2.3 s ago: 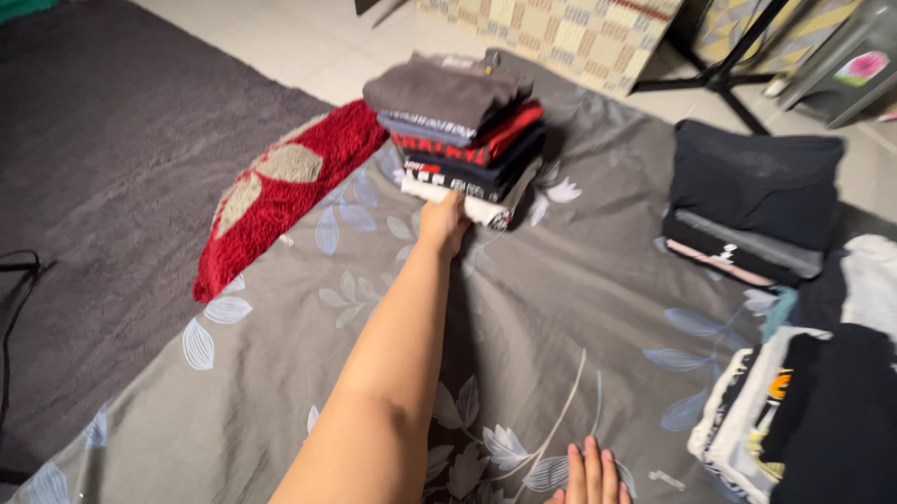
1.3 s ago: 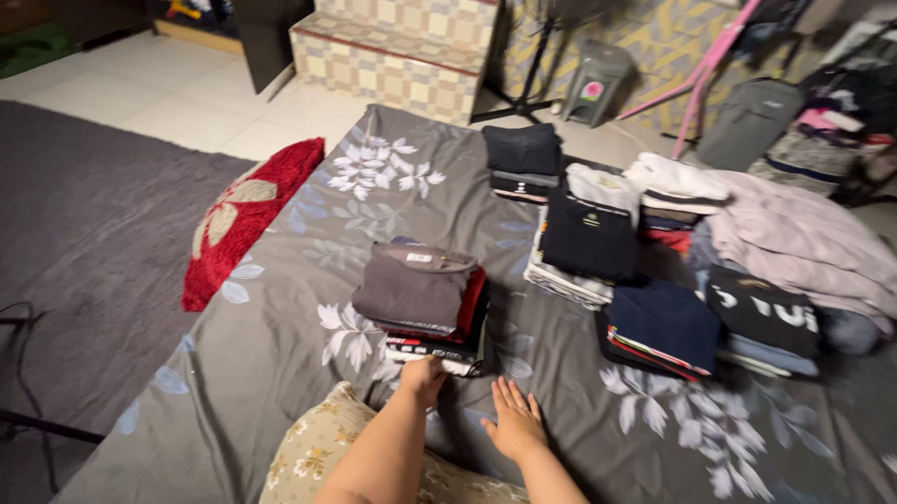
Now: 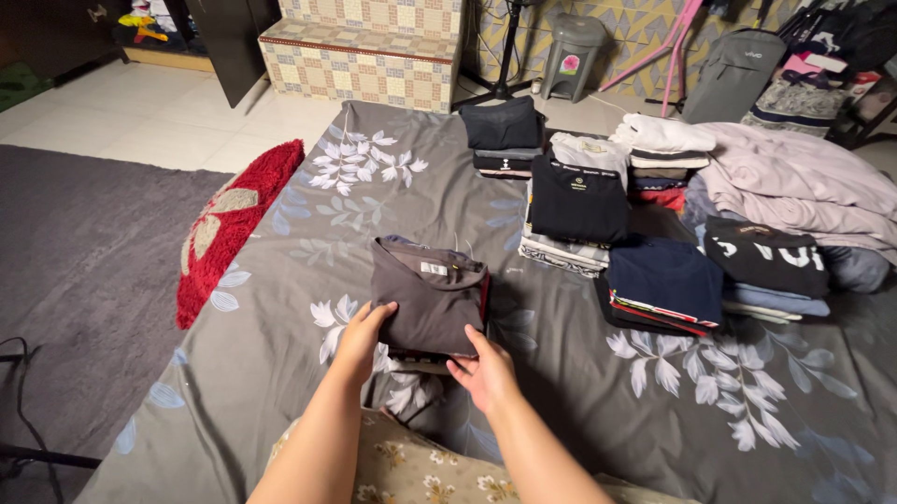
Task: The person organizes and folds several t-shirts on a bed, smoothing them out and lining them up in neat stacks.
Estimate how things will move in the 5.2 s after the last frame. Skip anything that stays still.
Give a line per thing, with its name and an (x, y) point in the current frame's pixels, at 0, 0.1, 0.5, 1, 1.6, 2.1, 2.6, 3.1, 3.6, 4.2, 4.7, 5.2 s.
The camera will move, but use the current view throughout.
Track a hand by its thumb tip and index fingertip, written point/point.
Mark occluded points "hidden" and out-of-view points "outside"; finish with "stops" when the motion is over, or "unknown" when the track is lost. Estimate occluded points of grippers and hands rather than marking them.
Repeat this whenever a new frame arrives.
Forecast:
gray-brown folded t-shirt: (428, 301) (429, 298) (430, 304) (411, 318) (493, 281) (515, 349) (515, 349) (515, 349) (515, 349) (515, 349) (550, 365) (481, 261)
purple and navy folded t-shirt: (406, 244) (406, 244) (406, 244) (406, 244) (419, 300) (435, 311) (560, 292) (563, 327) (594, 332) hidden hidden hidden
red folded t-shirt: (485, 297) (485, 297) (485, 297) (485, 297) (485, 297) (485, 297) (485, 297) (428, 301) (489, 311) (566, 330) (570, 328) (517, 237)
navy-topped t-shirt stack with white bottom: (428, 361) (428, 361) (428, 361) (428, 361) (428, 361) (428, 361) (428, 361) (428, 361) (428, 361) (440, 321) (452, 323) (447, 317)
left hand: (390, 306)/(396, 301) (392, 309)/(399, 301) (415, 316)/(407, 303) (402, 326)/(384, 329) (404, 328)/(399, 335) (418, 347)/(424, 320) (451, 346)/(460, 317) (403, 324)/(413, 332) (471, 358)/(466, 317) (412, 327)/(398, 343) (424, 323)/(433, 336) (430, 325)/(432, 334)
right hand: (470, 328)/(469, 333) (463, 327)/(465, 332) (473, 341)/(470, 348) (475, 350)/(471, 355) (593, 305)/(579, 283) (513, 363)/(501, 384) (600, 318)/(589, 301) (562, 363)/(562, 377) (533, 327)/(524, 307) (586, 353)/(583, 366) (587, 351)/(581, 341) (538, 261)/(526, 249)

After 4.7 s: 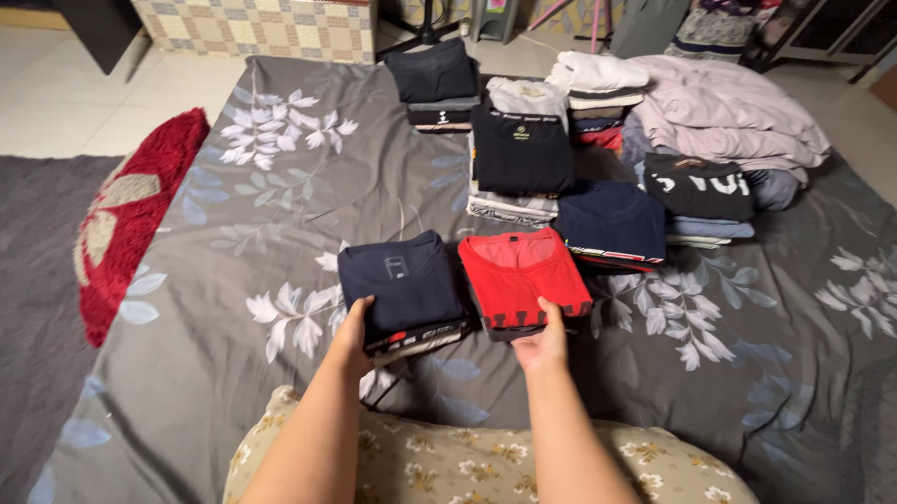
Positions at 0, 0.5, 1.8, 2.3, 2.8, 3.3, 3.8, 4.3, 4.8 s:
gray-brown folded t-shirt: (516, 333) (424, 225) (423, 201) stops
red folded t-shirt: (523, 277) (459, 190) (420, 159) stops
navy-topped t-shirt stack with white bottom: (402, 291) (399, 289) (394, 289) (464, 328) (491, 353) (487, 345) (467, 360) (466, 370) (480, 314)
left hand: (371, 295)/(384, 307) (379, 296)/(382, 303) (376, 292)/(377, 299) (417, 321)/(438, 307) (420, 359)/(423, 319) (392, 343)/(426, 329) (419, 359)/(438, 344) (426, 354)/(452, 355) (422, 307)/(451, 310)
right hand: (542, 297)/(535, 288) (485, 213)/(470, 201) (419, 265)/(454, 240) (499, 322)/(466, 328) (495, 336)/(482, 315) (509, 319)/(511, 300) (497, 325)/(517, 306) (463, 352)/(485, 307) (518, 312)/(523, 299)

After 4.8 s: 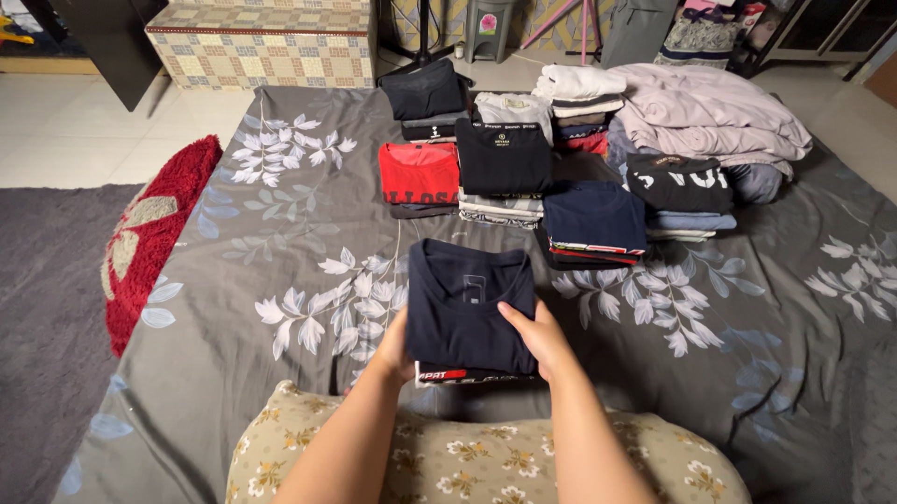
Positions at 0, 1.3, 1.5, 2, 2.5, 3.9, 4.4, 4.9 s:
red folded t-shirt: (419, 174) (419, 174) (419, 174) (419, 174) (419, 174) (397, 162) (376, 158) (379, 146)
navy-topped t-shirt stack with white bottom: (471, 311) (472, 322) (469, 323) (361, 223) (308, 149) (303, 159) stops
left hand: (416, 305)/(445, 309) (448, 328)/(428, 344) (443, 321)/(448, 337) (335, 241)/(348, 246) (287, 161)/(300, 172) (388, 168)/(386, 179) (367, 167)/(359, 181) (479, 160)/(453, 161)
right hand: (506, 307)/(513, 297) (500, 320)/(518, 332) (500, 321)/(498, 332) (467, 252)/(459, 254) (401, 191)/(380, 181) (587, 302)/(593, 284) (548, 282)/(551, 265) (497, 163)/(525, 136)

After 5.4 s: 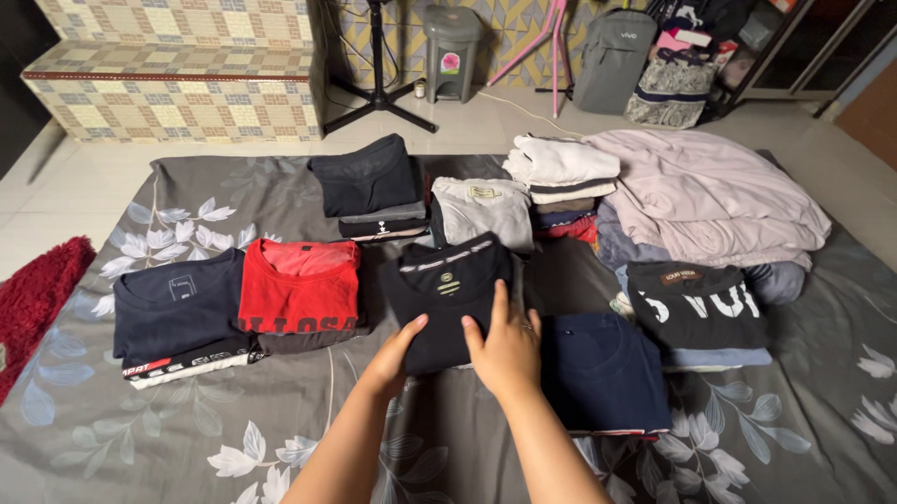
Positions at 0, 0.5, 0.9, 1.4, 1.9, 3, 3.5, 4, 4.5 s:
black-topped t-shirt stack: (451, 304) (424, 317) (418, 309) (424, 324) stops
navy-topped stack with red layers: (603, 375) (603, 375) (589, 369) (581, 345) (541, 313) (559, 331) stops
black t-shirt with white letters: (694, 305) (694, 305) (694, 305) (694, 305) (694, 305) (686, 374) outside outside outside
light blue folded t-shirt: (715, 357) (715, 357) (715, 357) (715, 357) (715, 357) (712, 444) outside outside outside
left hand: (420, 320)/(436, 321) (399, 329)/(326, 303) (492, 365)/(479, 294) (482, 364)/(473, 297) (490, 363)/(480, 294) (493, 383)/(478, 301) outside outside outside
right hand: (467, 319)/(503, 279) (479, 357)/(511, 319) (618, 407)/(619, 404) (604, 366)/(618, 363) (561, 337)/(599, 346) (698, 407)/(680, 418) outside outside outside

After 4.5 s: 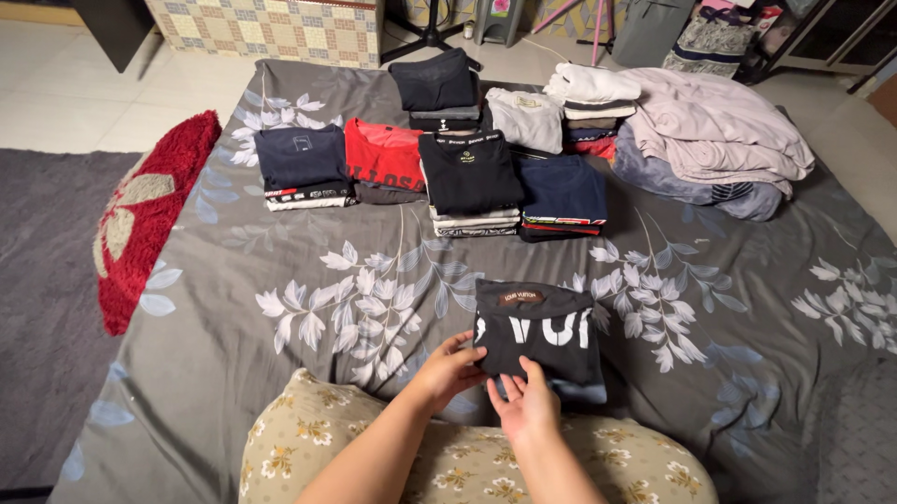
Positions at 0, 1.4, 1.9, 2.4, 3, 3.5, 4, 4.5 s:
black t-shirt with white letters: (537, 332) (630, 241) (643, 239) stops
light blue folded t-shirt: (577, 392) (577, 392) (555, 321) (546, 341) (553, 325) (685, 190) (655, 226) (655, 226)
blue t-shirt with white collar: hidden hidden (590, 388) (590, 388) (590, 388) (534, 366) stops
left hand: (478, 348)/(474, 334) (493, 352)/(499, 355) (486, 346)/(488, 350) (503, 375)/(487, 337) (511, 366)/(515, 365) (500, 370)/(495, 360) (503, 363)/(474, 347) (491, 402)/(473, 392)
right hand: (527, 361)/(520, 360) (623, 273)/(621, 271) (590, 318)/(597, 319) (568, 349)/(595, 343) (573, 347)/(560, 336) (706, 218)/(696, 207) (575, 358)/(580, 351) (560, 419)/(543, 422)

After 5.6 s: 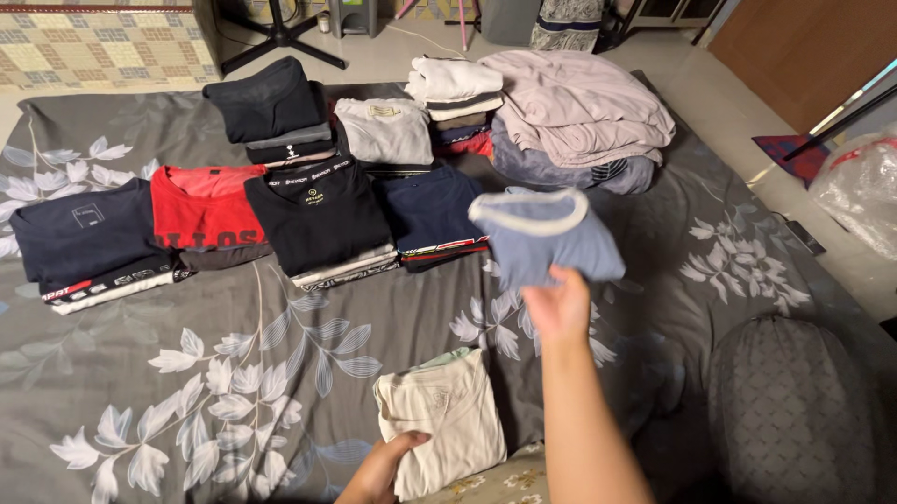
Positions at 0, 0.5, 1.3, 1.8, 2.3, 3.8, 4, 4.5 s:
blue t-shirt with white collar: (547, 238) (573, 227) stops
cream t-shirt: (440, 423) (450, 388) (378, 412) (397, 424) hidden outside outside (691, 386)
mint green t-shirt: (446, 358) (465, 320) (430, 412) (459, 403) (562, 373) outside (374, 457) outside
left hand: (420, 436)/(431, 432) (422, 398)/(439, 389) (398, 436)/(396, 403) (401, 440)/(410, 433) (586, 422)/(603, 408) outside (250, 461)/(265, 416) (349, 489)/(343, 443)
right hand: (556, 268)/(546, 243) (494, 340)/(493, 337) (419, 492)/(415, 435) (492, 391)/(487, 383) (631, 383)/(601, 359) outside/(496, 488) (589, 388)/(587, 378) (633, 380)/(640, 376)

